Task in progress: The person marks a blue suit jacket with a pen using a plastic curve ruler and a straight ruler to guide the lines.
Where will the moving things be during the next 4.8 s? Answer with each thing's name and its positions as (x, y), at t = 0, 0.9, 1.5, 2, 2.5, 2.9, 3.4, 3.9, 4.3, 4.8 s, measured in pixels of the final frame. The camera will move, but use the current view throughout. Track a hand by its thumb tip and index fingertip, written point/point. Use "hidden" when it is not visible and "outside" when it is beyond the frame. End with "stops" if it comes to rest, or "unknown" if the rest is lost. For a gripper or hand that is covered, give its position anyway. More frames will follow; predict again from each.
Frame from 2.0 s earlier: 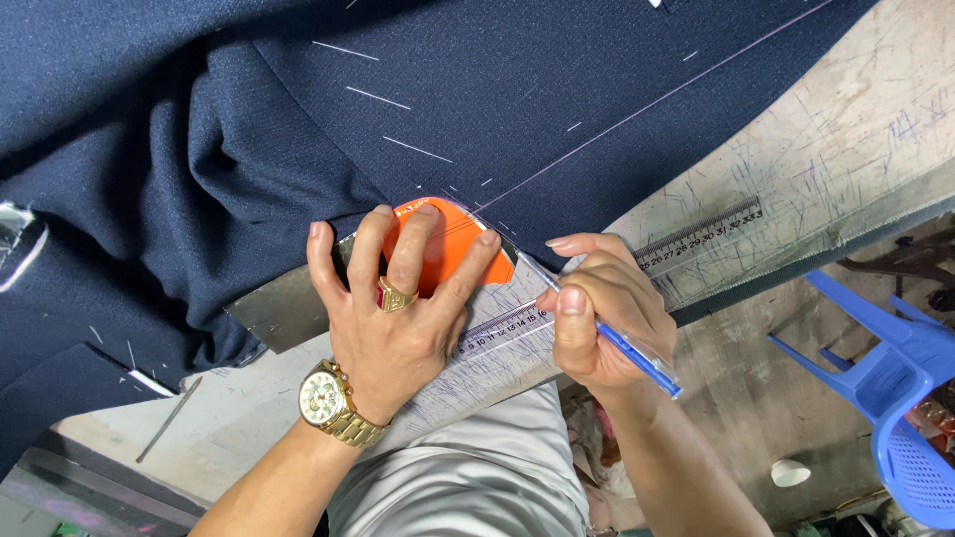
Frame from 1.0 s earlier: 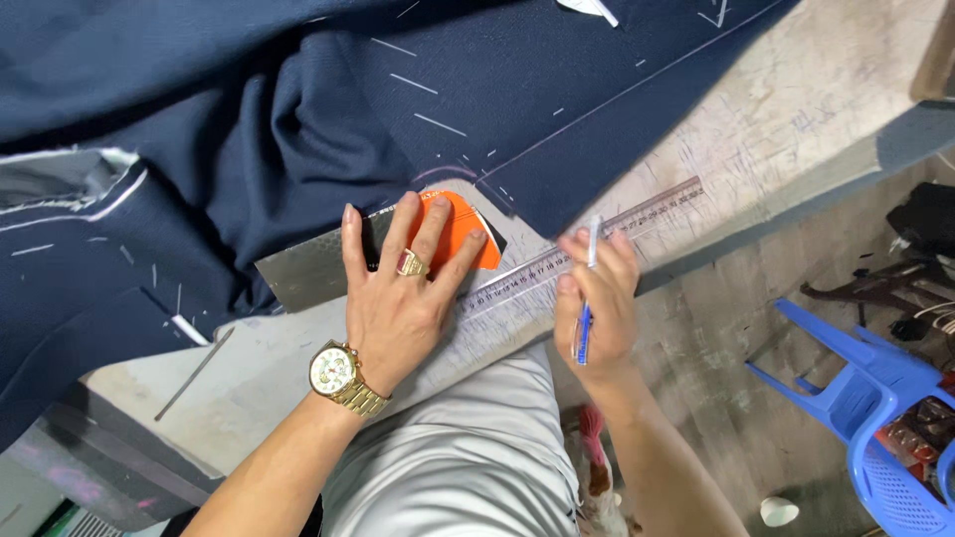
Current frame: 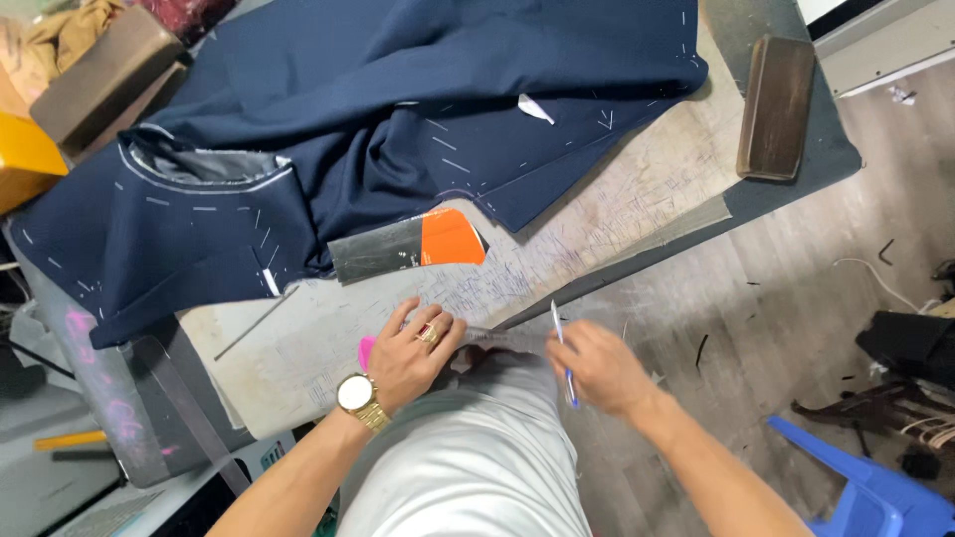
clear straight ruler: (507, 340) (448, 307) (454, 302) stops
blue and clear pen: (564, 354) (520, 380) (511, 313) (541, 304) (560, 291) (549, 297) (551, 293) (549, 290) (538, 280) (533, 274)
left hand: (455, 334)/(459, 324) (467, 294)/(476, 242) (470, 292)/(480, 242) stops
right hand: (548, 357)/(546, 346) (507, 368)/(517, 354) (500, 295)/(503, 288) (522, 283)/(522, 281) (546, 268)/(541, 278) (538, 275)/(525, 287) (540, 272)/(525, 284) (537, 270)/(527, 280) (524, 260)/(517, 270) (518, 255)/(513, 264)

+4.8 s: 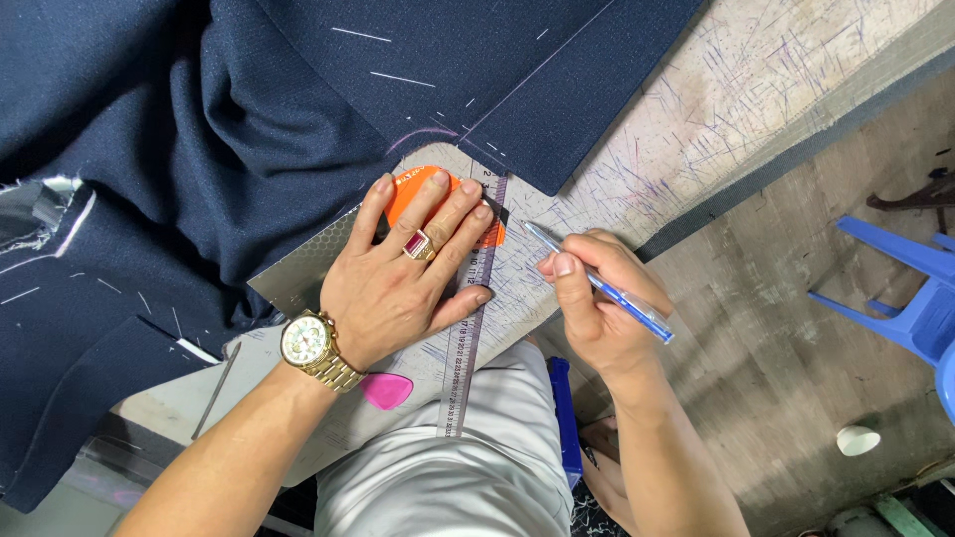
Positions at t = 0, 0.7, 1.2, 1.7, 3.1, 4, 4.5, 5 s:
orange and dark plastic curve ruler: (376, 239) (374, 239) (372, 240) (369, 239) (384, 249) (344, 226) (337, 216) (334, 221)
clear straight ruler: (472, 301) (470, 302) (468, 302) (465, 302) (677, 157) (782, 69) stops
blue and clear pen: (598, 282) (558, 278) (547, 307) (582, 244) (650, 273) (553, 159) (559, 158) (562, 157)
left hand: (491, 292)/(488, 210) (494, 292)/(488, 211) (492, 290)/(487, 209) (490, 289)/(486, 209) (433, 250)/(403, 200) (378, 169)/(378, 137) (456, 181)/(413, 146) (454, 183)/(419, 149)
right hand: (566, 257)/(555, 259) (526, 254)/(525, 240) (512, 288)/(512, 279) (537, 227)/(527, 225) (598, 273)/(625, 263) (517, 163)/(510, 163) (532, 161)/(525, 170) (525, 160)/(532, 170)

